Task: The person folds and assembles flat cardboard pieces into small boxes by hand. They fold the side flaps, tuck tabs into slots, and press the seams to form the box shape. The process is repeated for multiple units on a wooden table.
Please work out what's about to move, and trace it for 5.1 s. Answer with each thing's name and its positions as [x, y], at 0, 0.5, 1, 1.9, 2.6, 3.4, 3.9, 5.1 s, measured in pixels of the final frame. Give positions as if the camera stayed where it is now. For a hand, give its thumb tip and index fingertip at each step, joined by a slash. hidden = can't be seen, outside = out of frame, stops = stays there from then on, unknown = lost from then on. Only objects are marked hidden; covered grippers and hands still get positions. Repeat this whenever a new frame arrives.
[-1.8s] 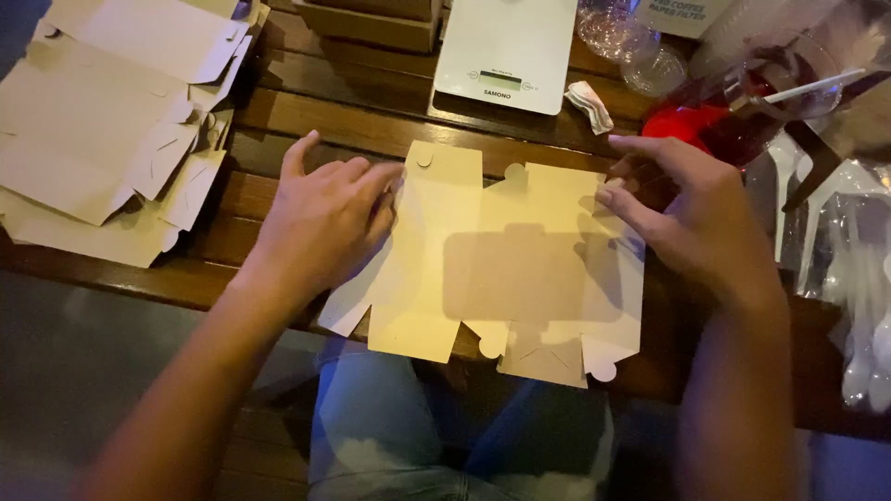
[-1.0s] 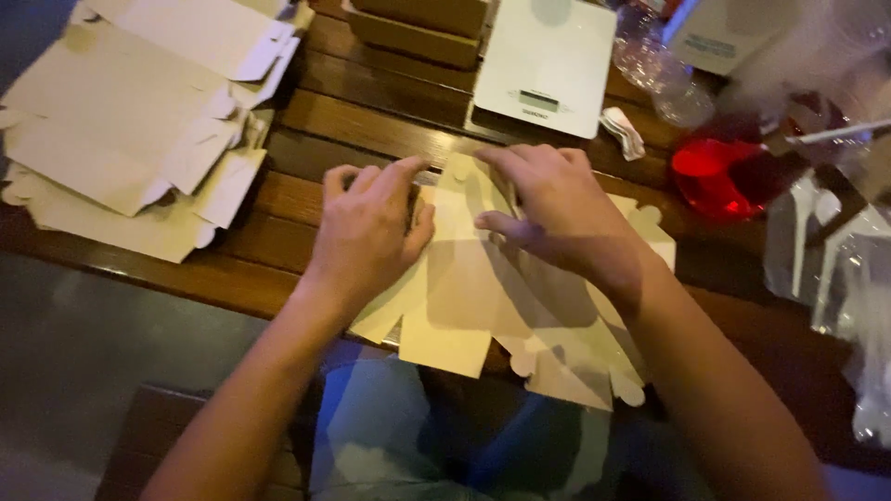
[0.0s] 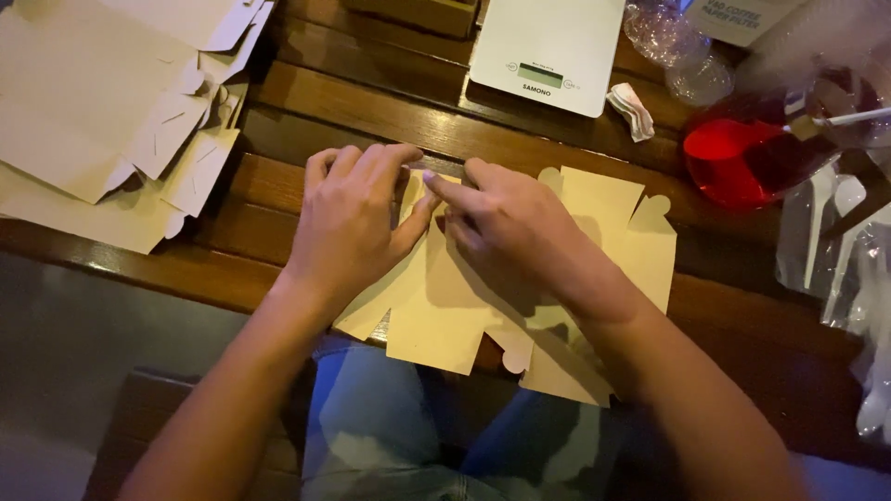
left hand: [426, 201]/[420, 157] [430, 197]/[426, 180] [435, 198]/[425, 171] [434, 198]/[425, 176] [433, 200]/[425, 174] [435, 202]/[425, 165] [437, 200]/[426, 166] [434, 201]/[432, 172]
right hand: [450, 217]/[440, 188] [476, 222]/[476, 208] [479, 211]/[461, 184] [457, 220]/[441, 185] [455, 217]/[441, 176] [458, 217]/[446, 183] [496, 217]/[486, 188] [497, 220]/[489, 191]

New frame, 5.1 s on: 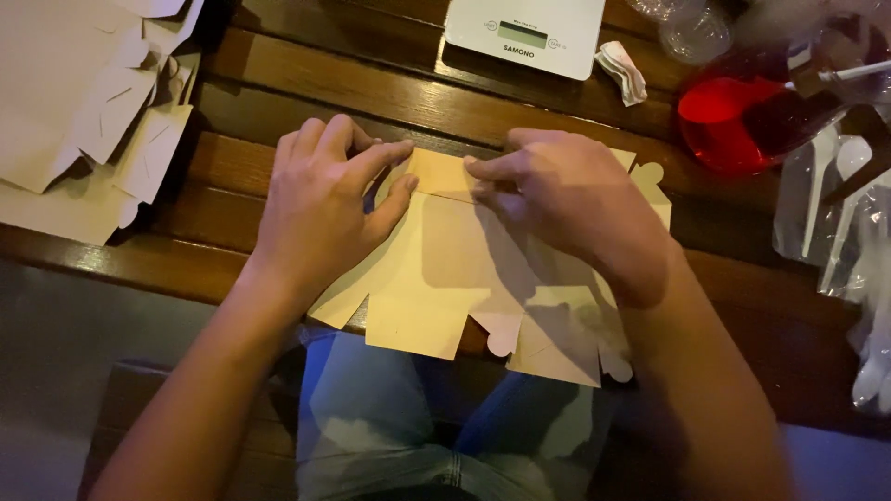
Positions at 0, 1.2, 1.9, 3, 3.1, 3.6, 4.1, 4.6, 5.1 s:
right hand: [479, 196]/[470, 164] [485, 197]/[476, 174] [511, 172]/[503, 149] [530, 200]/[527, 126] [532, 198]/[526, 128] [530, 204]/[516, 179] [520, 199]/[511, 176] [511, 198]/[502, 177] [516, 200]/[499, 172]

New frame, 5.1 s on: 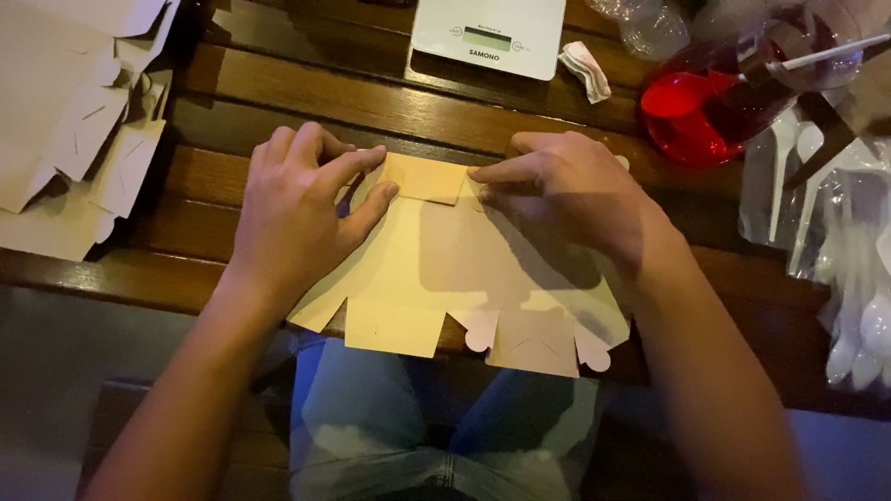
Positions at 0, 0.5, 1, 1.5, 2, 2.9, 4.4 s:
left hand: [389, 187]/[378, 149] [389, 185]/[377, 148] [391, 189]/[377, 153] [428, 213]/[440, 189] [417, 233]/[422, 192] [417, 223]/[412, 177] [410, 218]/[388, 165]
right hand: [489, 199]/[472, 172] [510, 202]/[491, 187] [491, 193]/[476, 176] [483, 196]/[464, 170] [452, 214]/[427, 196] [425, 215]/[410, 188] [419, 225]/[400, 182]

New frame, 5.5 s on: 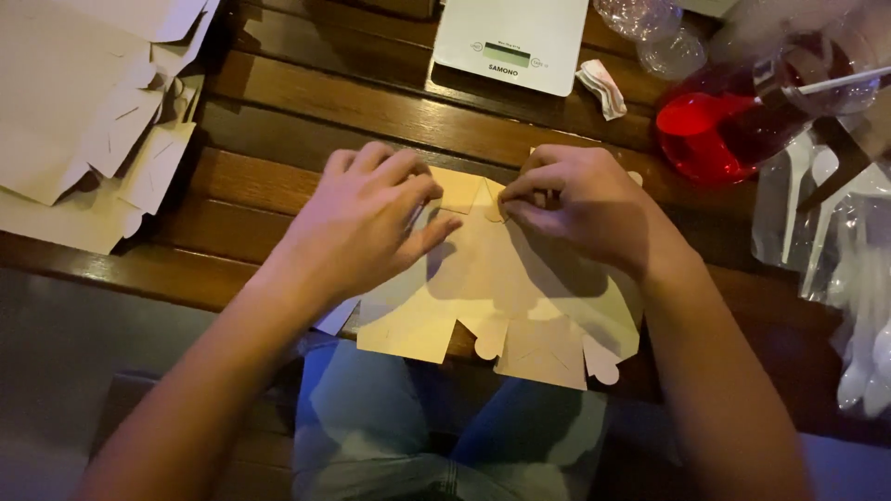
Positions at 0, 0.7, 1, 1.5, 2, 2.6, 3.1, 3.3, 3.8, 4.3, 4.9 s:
left hand: [461, 227]/[426, 206] [477, 210]/[470, 191] [480, 210]/[477, 192] [481, 214]/[485, 194] [482, 213]/[484, 188] [483, 211]/[485, 188] [489, 211]/[493, 172] [491, 214]/[493, 155] [492, 215]/[493, 134] [488, 214]/[492, 125] [489, 214]/[495, 126]
right hand: [505, 210]/[498, 199] [503, 202]/[506, 206] [504, 210]/[516, 207] [505, 204]/[502, 205] [511, 209]/[512, 205] [502, 201]/[503, 199] [500, 199]/[505, 199] [495, 195]/[506, 187] [500, 187]/[518, 186] [526, 197]/[533, 198] [504, 201]/[503, 197]

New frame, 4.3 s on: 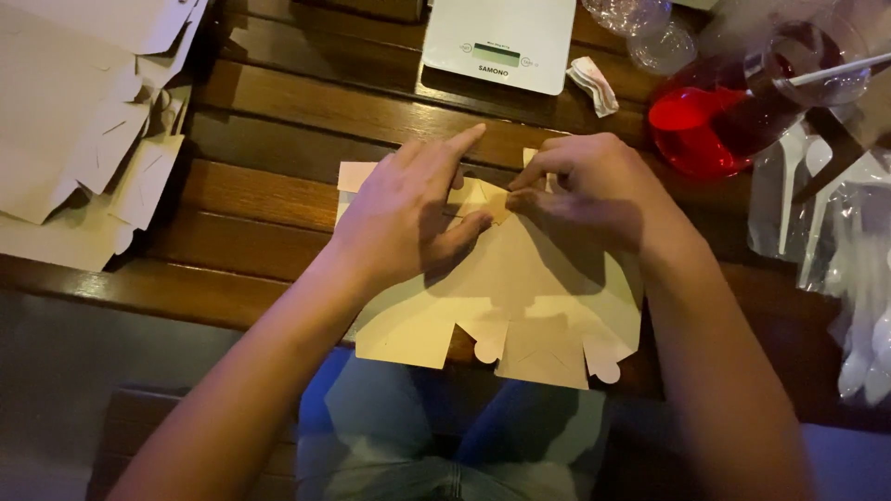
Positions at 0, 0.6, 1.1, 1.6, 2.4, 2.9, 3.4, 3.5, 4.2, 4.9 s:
left hand: [483, 216]/[483, 126] [484, 216]/[486, 128] [488, 218]/[483, 130] [486, 211]/[485, 187] [492, 217]/[487, 179] [491, 218]/[488, 184] [484, 221]/[491, 212] [484, 220]/[489, 216] [516, 224]/[492, 210] [517, 231]/[491, 212]
right hand: [521, 197]/[527, 199] [498, 203]/[497, 199] [489, 191]/[494, 181] [512, 201]/[520, 192] [565, 193]/[569, 162] [550, 226]/[552, 229] [544, 225]/[538, 219] [549, 225]/[543, 217] [530, 214]/[538, 213] [589, 228]/[582, 226]

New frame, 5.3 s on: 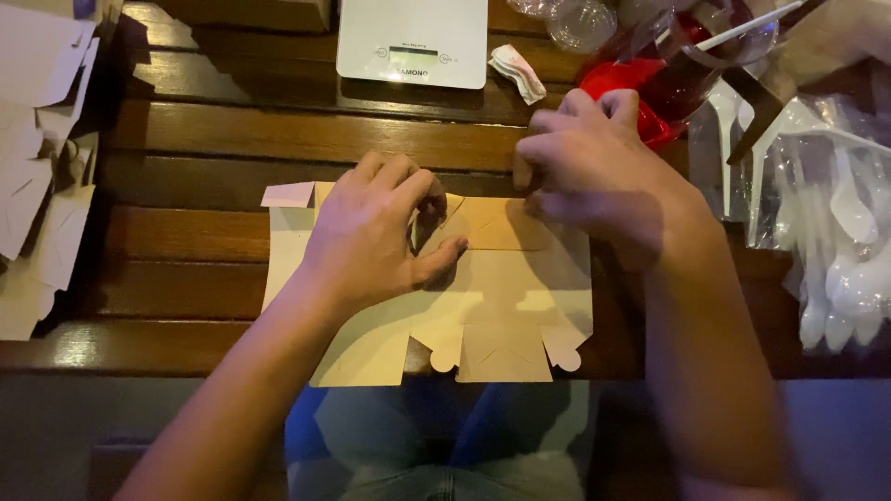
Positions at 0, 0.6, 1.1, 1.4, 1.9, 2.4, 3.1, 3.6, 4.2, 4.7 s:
left hand: [466, 237]/[428, 214] [465, 238]/[426, 211] [451, 243]/[426, 214] [440, 228]/[428, 207] [452, 229]/[426, 212] [451, 238]/[429, 213] [460, 242]/[432, 211] stops
right hand: [526, 210]/[536, 204] [513, 214]/[525, 194] [469, 229]/[482, 220] [464, 225]/[479, 223] [467, 224]/[479, 216] [469, 250]/[472, 226] [481, 250]/[489, 243] [472, 251]/[480, 243] [533, 231]/[511, 228] [532, 224]/[533, 224]

